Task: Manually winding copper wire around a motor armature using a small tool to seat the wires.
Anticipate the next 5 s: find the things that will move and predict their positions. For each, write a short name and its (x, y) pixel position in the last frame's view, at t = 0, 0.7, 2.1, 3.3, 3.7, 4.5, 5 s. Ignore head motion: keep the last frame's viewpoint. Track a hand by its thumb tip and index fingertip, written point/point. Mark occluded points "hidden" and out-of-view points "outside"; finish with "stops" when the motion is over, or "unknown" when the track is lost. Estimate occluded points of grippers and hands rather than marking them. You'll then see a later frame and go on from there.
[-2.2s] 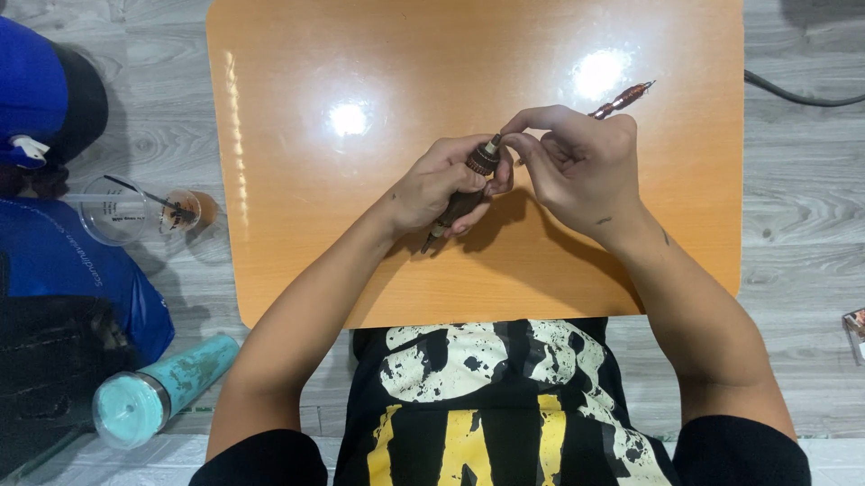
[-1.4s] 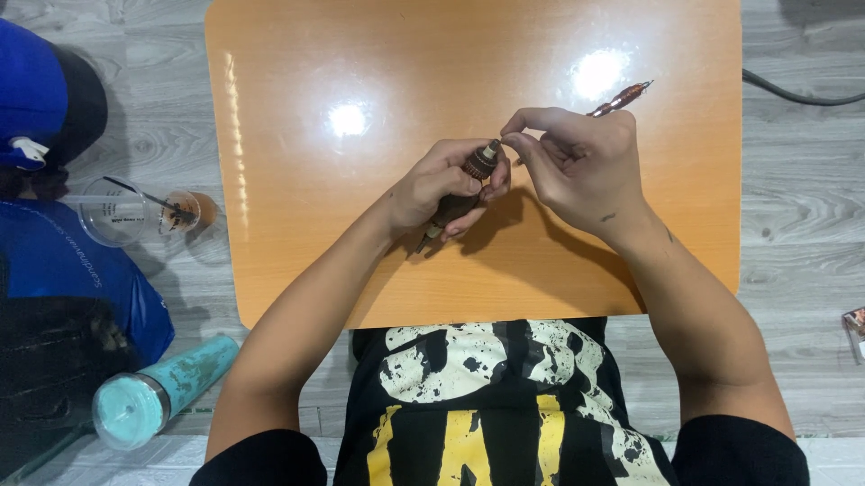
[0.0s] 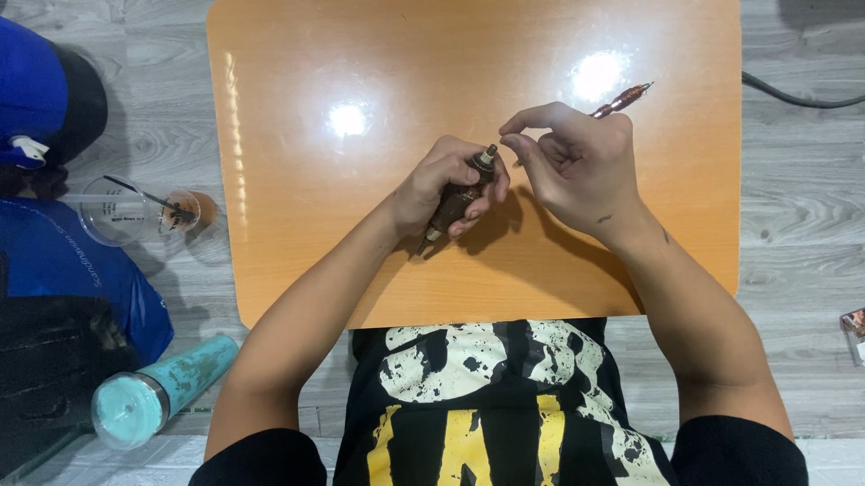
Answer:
motor armature with copper windings: (458, 200) (456, 197) (464, 190) (518, 191) (524, 195) (528, 196) (531, 203)
thin copper wire strand: hidden hidden hidden (572, 104) (588, 110) (606, 123) (615, 140)
left hand: (473, 176)/(497, 191) (465, 180)/(504, 187) (479, 191)/(499, 137) (518, 194)/(539, 138) (527, 198)/(542, 144) (533, 198)/(551, 148) (539, 203)/(561, 149)
right hand: (516, 129)/(508, 129) (519, 123)/(502, 115) (523, 124)/(517, 105) (545, 175)/(565, 179) (561, 176)/(578, 184) (571, 185)/(572, 190) (583, 189)/(586, 191)

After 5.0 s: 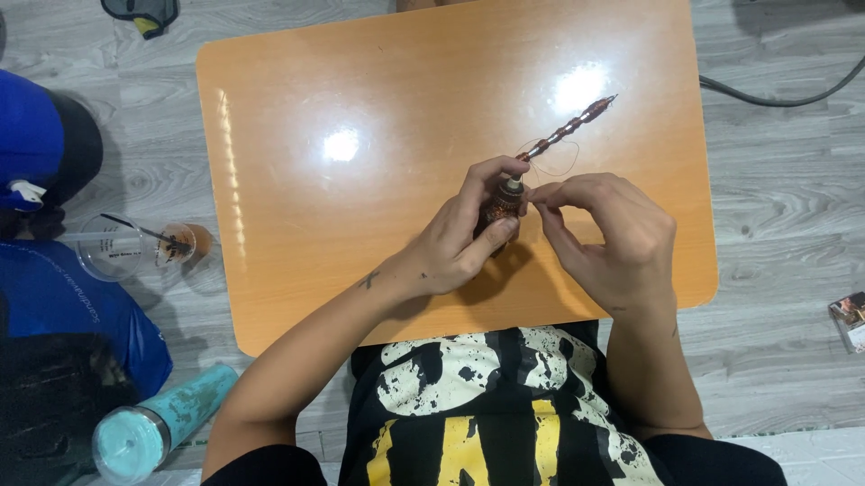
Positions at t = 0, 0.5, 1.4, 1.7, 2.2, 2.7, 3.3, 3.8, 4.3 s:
motor armature with copper windings: (500, 215) (487, 221) (491, 217) (490, 216) (490, 219) (475, 224) (460, 223) (451, 213) (447, 200)
left hand: (508, 214)/(523, 162) (488, 205)/(503, 144) (498, 209)/(507, 152) (496, 205)/(506, 149) (497, 204)/(507, 154) (486, 202)/(498, 157) (471, 185)/(482, 162) (459, 163)/(479, 143) (450, 149)/(466, 148)
right hand: (547, 199)/(547, 200) (540, 205)/(538, 203) (532, 215)/(529, 192) (531, 219)/(525, 188) (533, 215)/(526, 184) (538, 169)/(508, 139) (504, 160)/(499, 149) (495, 167)/(484, 165) (470, 175)/(465, 171)

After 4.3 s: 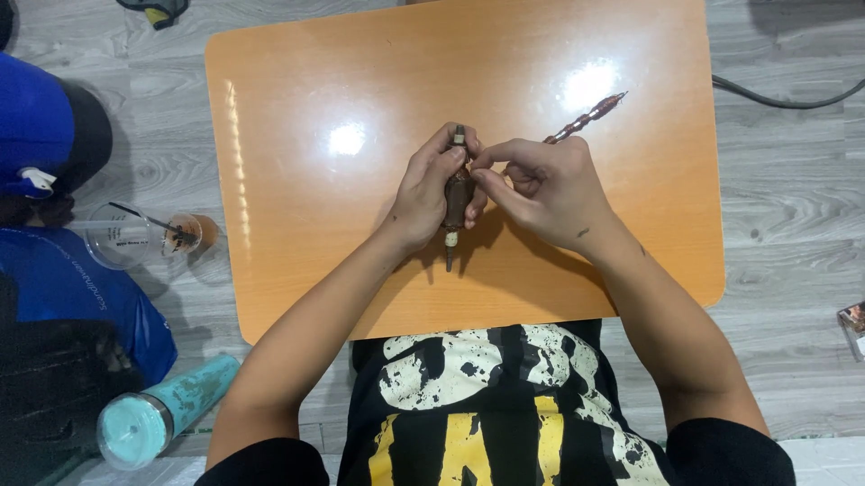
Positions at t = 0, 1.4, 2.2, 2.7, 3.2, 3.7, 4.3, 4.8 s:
motor armature with copper windings: (456, 197) (447, 183) (447, 177) (444, 170) (441, 159) (434, 150) (443, 139) (450, 131)
left hand: (460, 145)/(476, 145) (435, 132)/(450, 129) (448, 182)/(446, 125) (442, 169)/(437, 112) (435, 157)/(435, 103) (421, 141)/(419, 89) (438, 139)/(434, 71) (462, 159)/(449, 61)
right hand: (480, 172)/(475, 168) (469, 187)/(461, 180) (463, 193)/(455, 185) (466, 196)/(461, 189) (463, 198)/(467, 187) (444, 224)/(454, 170) (460, 186)/(462, 165) (467, 185)/(465, 167)

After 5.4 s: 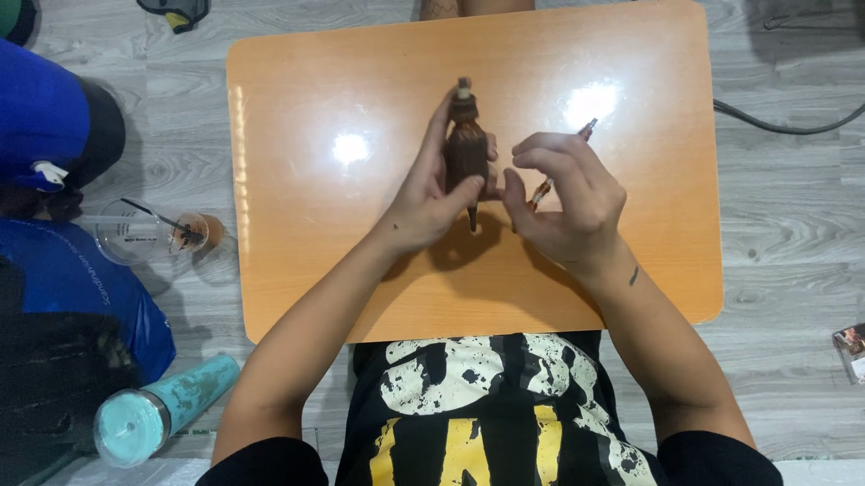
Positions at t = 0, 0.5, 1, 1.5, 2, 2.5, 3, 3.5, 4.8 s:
motor armature with copper windings: (466, 154) (484, 180) (483, 182) (487, 185) (485, 181) (483, 180) (482, 180) (482, 180) (474, 194)
left hand: (478, 182)/(459, 85) (490, 206)/(485, 109) (483, 206)/(483, 108) (491, 210)/(492, 113) (494, 200)/(494, 107) (493, 201)/(493, 106) (487, 203)/(493, 111) (490, 205)/(493, 112) (478, 180)/(497, 137)
right hand: (511, 171)/(518, 160) (513, 147)/(517, 155) (514, 148)/(507, 160) (527, 145)/(512, 148) (515, 153)/(510, 153) (507, 155)/(509, 152) (510, 154)/(508, 148) (507, 156)/(508, 148) (521, 153)/(514, 149)

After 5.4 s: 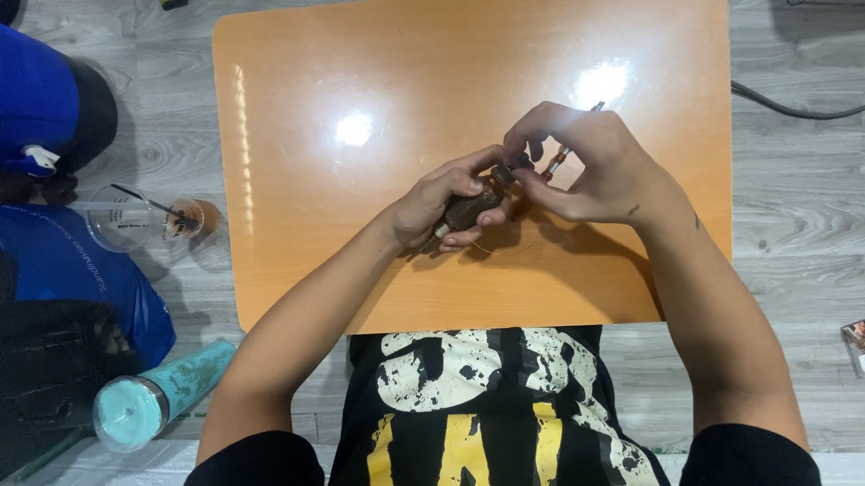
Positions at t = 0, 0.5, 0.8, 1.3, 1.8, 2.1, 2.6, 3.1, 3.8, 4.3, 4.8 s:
motor armature with copper windings: (472, 207) (470, 215) (470, 220) (474, 223) (471, 167) (452, 140) (441, 133) (442, 130) (444, 124) (447, 127) (475, 165)
left hand: (478, 184)/(522, 155) (476, 194)/(526, 161) (476, 199)/(527, 165) (482, 206)/(534, 171) (475, 145)/(502, 114) (452, 119)/(466, 83) (435, 111)/(442, 72) (443, 113)/(448, 73) (457, 159)/(450, 62) (460, 170)/(457, 68) (480, 209)/(498, 112)
right hand: (517, 167)/(510, 152) (518, 181)/(507, 161) (518, 188)/(508, 172) (524, 191)/(512, 185) (503, 177)/(505, 163) (485, 183)/(486, 179) (476, 196)/(467, 166) (489, 201)/(478, 177) (485, 199)/(483, 191) (485, 202)/(483, 193) (526, 142)/(521, 128)

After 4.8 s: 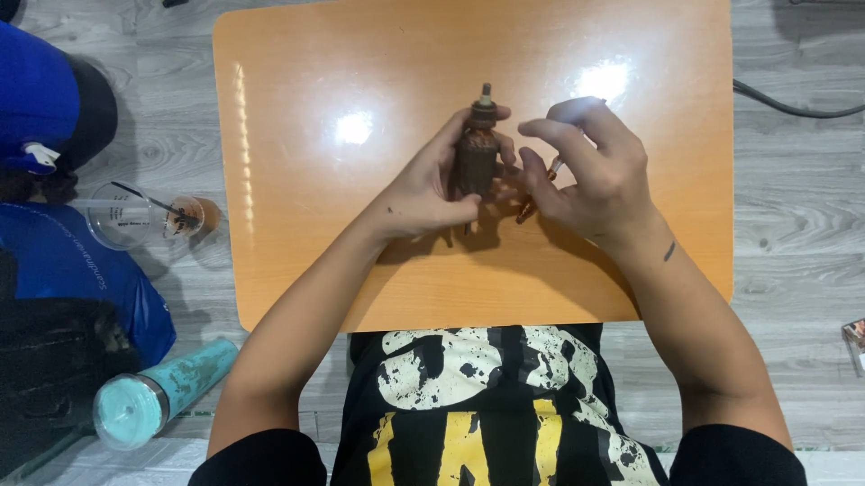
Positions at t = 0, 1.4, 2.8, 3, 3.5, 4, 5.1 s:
motor armature with copper windings: (476, 162) (488, 171) (481, 159) (465, 140) (451, 128) (450, 130) (458, 135)
left hand: (481, 207)/(499, 109) (493, 211)/(498, 111) (509, 192)/(495, 94) (475, 173)/(475, 74) (465, 166)/(460, 65) (458, 166)/(464, 71) (463, 170)/(477, 77)
right hand: (528, 139)/(522, 125) (515, 138)/(506, 137) (521, 146)/(505, 134) (493, 174)/(503, 165) (473, 193)/(475, 180) (500, 176)/(500, 168) (502, 165)/(493, 159)

